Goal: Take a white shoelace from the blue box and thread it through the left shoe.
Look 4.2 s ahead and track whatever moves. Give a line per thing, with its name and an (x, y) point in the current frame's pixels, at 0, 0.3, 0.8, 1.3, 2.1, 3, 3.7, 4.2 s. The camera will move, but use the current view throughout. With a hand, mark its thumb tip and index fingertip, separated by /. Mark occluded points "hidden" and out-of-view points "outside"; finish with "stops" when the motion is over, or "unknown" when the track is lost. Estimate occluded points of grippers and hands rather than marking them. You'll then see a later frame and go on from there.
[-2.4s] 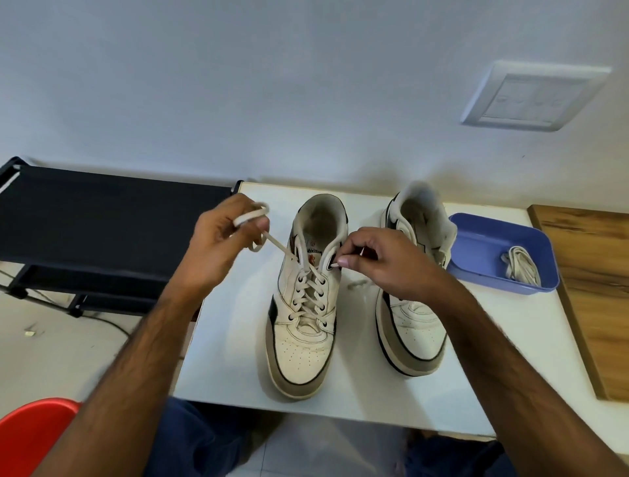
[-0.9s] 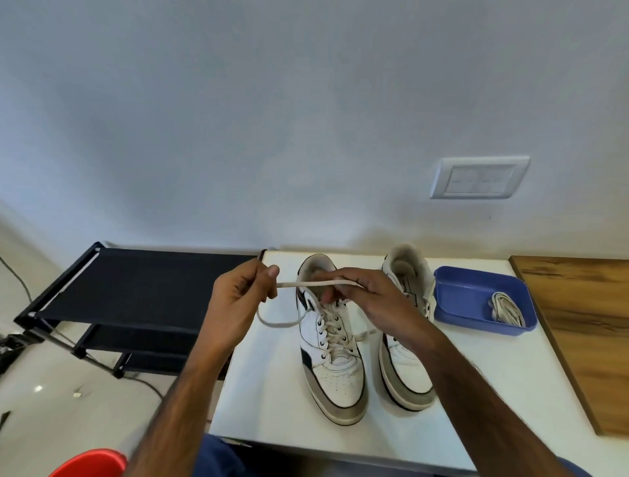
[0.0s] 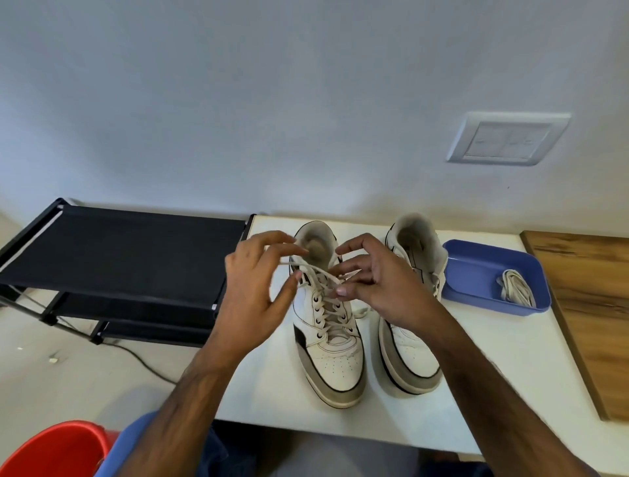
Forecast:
white shoelace: (324, 293) (330, 307) (326, 299) (327, 300) (329, 302) stops
left hand: (296, 270)/(301, 253) (337, 297)/(335, 273) (306, 270)/(303, 270) (312, 272)/(315, 266) (327, 270)/(329, 267) (333, 274)/(334, 259) (345, 285)/(342, 253) (340, 289)/(337, 257)
right hand: (341, 290)/(340, 258) (325, 286)/(333, 260) (348, 257)/(339, 250) (324, 258)/(330, 256) (345, 268)/(345, 262) (344, 280)/(340, 263) (349, 270)/(348, 269) (399, 235)/(401, 237)

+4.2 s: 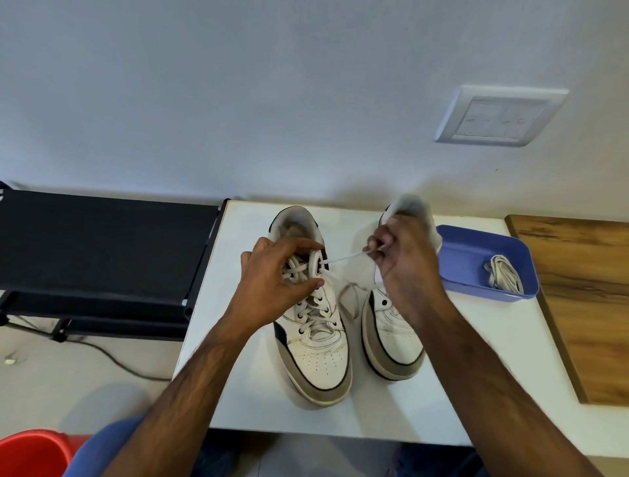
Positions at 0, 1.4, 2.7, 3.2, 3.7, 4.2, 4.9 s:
left hand: (322, 281)/(318, 247) (321, 284)/(318, 248) (306, 280)/(316, 245) (307, 269)/(315, 240) (310, 269)/(309, 247) (300, 274)/(315, 256) (314, 281)/(316, 259)
right hand: (386, 222)/(388, 224) (330, 260)/(329, 259) (329, 259)/(334, 263) (327, 260)/(329, 261) (326, 267)/(326, 263) (330, 271)/(327, 269) (347, 242)/(346, 240)

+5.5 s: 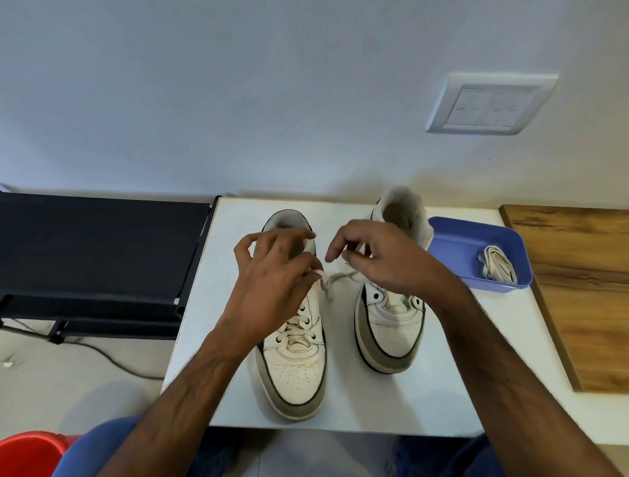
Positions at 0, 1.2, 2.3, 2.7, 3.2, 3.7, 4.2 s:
white shoelace: (305, 300) (288, 282) (295, 294) (295, 292) (295, 295) (294, 295) (293, 302)
left hand: (313, 274)/(312, 270) (253, 227)/(274, 245) (290, 257)/(299, 234) (292, 260)/(293, 241) (286, 253)/(283, 236) (281, 253)/(281, 259) (267, 261)/(278, 257)
right hand: (341, 255)/(328, 259) (358, 207)/(356, 228) (310, 253)/(299, 252) (314, 242)/(301, 236) (299, 255)/(285, 251) (294, 259)/(292, 259) (274, 264)/(276, 263)

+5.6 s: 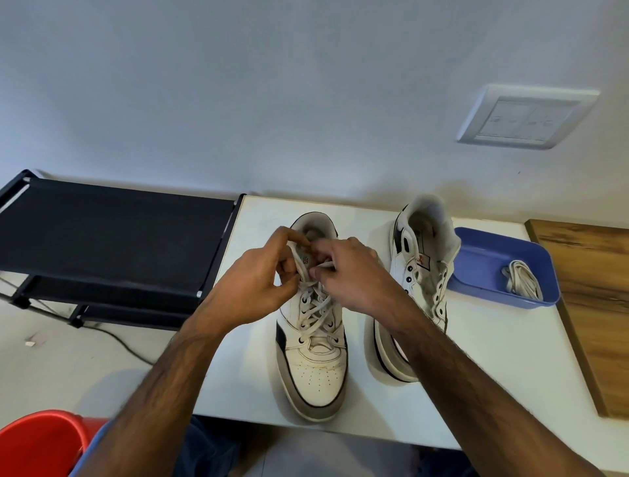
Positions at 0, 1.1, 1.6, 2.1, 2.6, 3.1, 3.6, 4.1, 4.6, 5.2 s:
white shoelace: (316, 305) (312, 298) stops
left hand: (296, 278)/(304, 246) (259, 240)/(266, 241) (302, 264)/(296, 286) (228, 209)/(227, 240) (302, 275)/(297, 284) (264, 259)/(281, 265) (218, 211)/(215, 223) (292, 269)/(288, 275) (279, 266)/(285, 266) (242, 222)/(243, 231)
right hand: (314, 266)/(301, 248) (301, 270)/(305, 262) (326, 257)/(303, 256) (332, 258)/(304, 258) (336, 269)/(337, 255) (340, 279)/(338, 274) (339, 280)/(337, 276) (339, 278)/(339, 277) (349, 274)/(347, 273) (373, 227)/(365, 224)

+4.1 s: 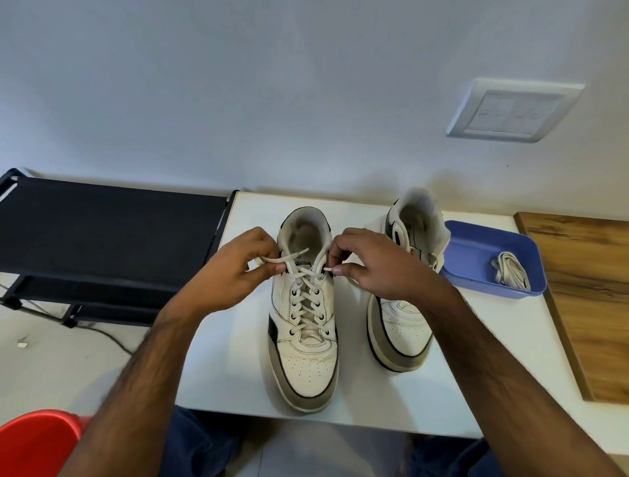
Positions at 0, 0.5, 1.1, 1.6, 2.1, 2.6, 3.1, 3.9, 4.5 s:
white shoelace: (309, 291) (308, 290) (307, 288) (308, 299) (308, 299) (308, 299) (308, 299) (304, 320) (307, 312)
left hand: (285, 263)/(282, 269) (272, 260)/(278, 260) (234, 217)/(236, 226) (300, 249)/(304, 249) (303, 254)/(292, 266) (302, 255)/(294, 269) (302, 263)/(299, 262) (269, 312)/(271, 333) (284, 231)/(293, 186)
right hand: (332, 271)/(331, 271) (341, 267)/(340, 266) (365, 221)/(356, 217) (315, 252)/(307, 251) (310, 257)/(319, 265) (315, 259)/(321, 265) (313, 280)/(318, 257) (329, 303)/(334, 314) (323, 213)/(297, 202)

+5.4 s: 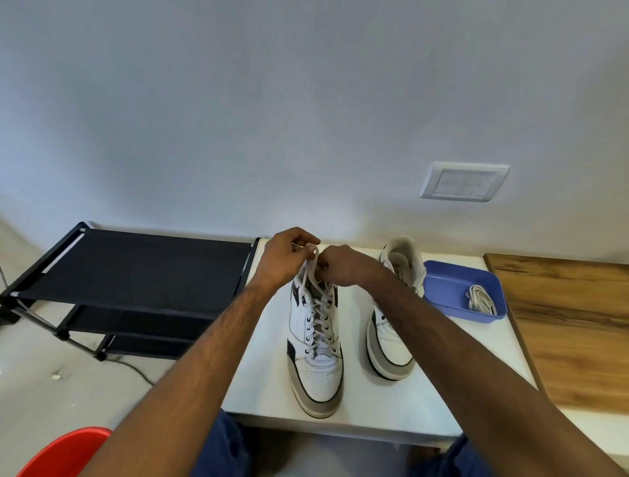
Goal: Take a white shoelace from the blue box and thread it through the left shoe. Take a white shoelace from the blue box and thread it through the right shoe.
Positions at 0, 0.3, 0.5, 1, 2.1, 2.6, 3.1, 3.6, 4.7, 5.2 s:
white sneaker with grey and black trim: (314, 336) (314, 336) (314, 336) (312, 329) (292, 285) stops
white sneaker with grey and black trim: (395, 309) (395, 309) (395, 309) (395, 309) (397, 307) (359, 325) stops
white shoelace: (316, 305) (320, 306) (302, 271) stops
white shoelace: (481, 300) (481, 300) (481, 300) (481, 300) (481, 300) (481, 300) (476, 292) (464, 283) (344, 296) (333, 287)
left hand: (309, 249)/(316, 244) (309, 263)/(320, 251) (305, 263)/(315, 244) (314, 307)/(312, 286) (392, 313)/(374, 285) (352, 335)/(350, 304) (356, 320)/(348, 280) (362, 325)/(360, 289) (338, 293)/(336, 287) (315, 276)/(329, 274)
right hand: (321, 272)/(328, 280) (326, 276)/(322, 279) (326, 265)/(334, 265) (312, 301)/(319, 289) (408, 290)/(419, 275) (370, 307)/(379, 293) (476, 297)/(480, 293) (471, 283)/(473, 290) (356, 293)/(354, 286) (388, 283)/(383, 291)

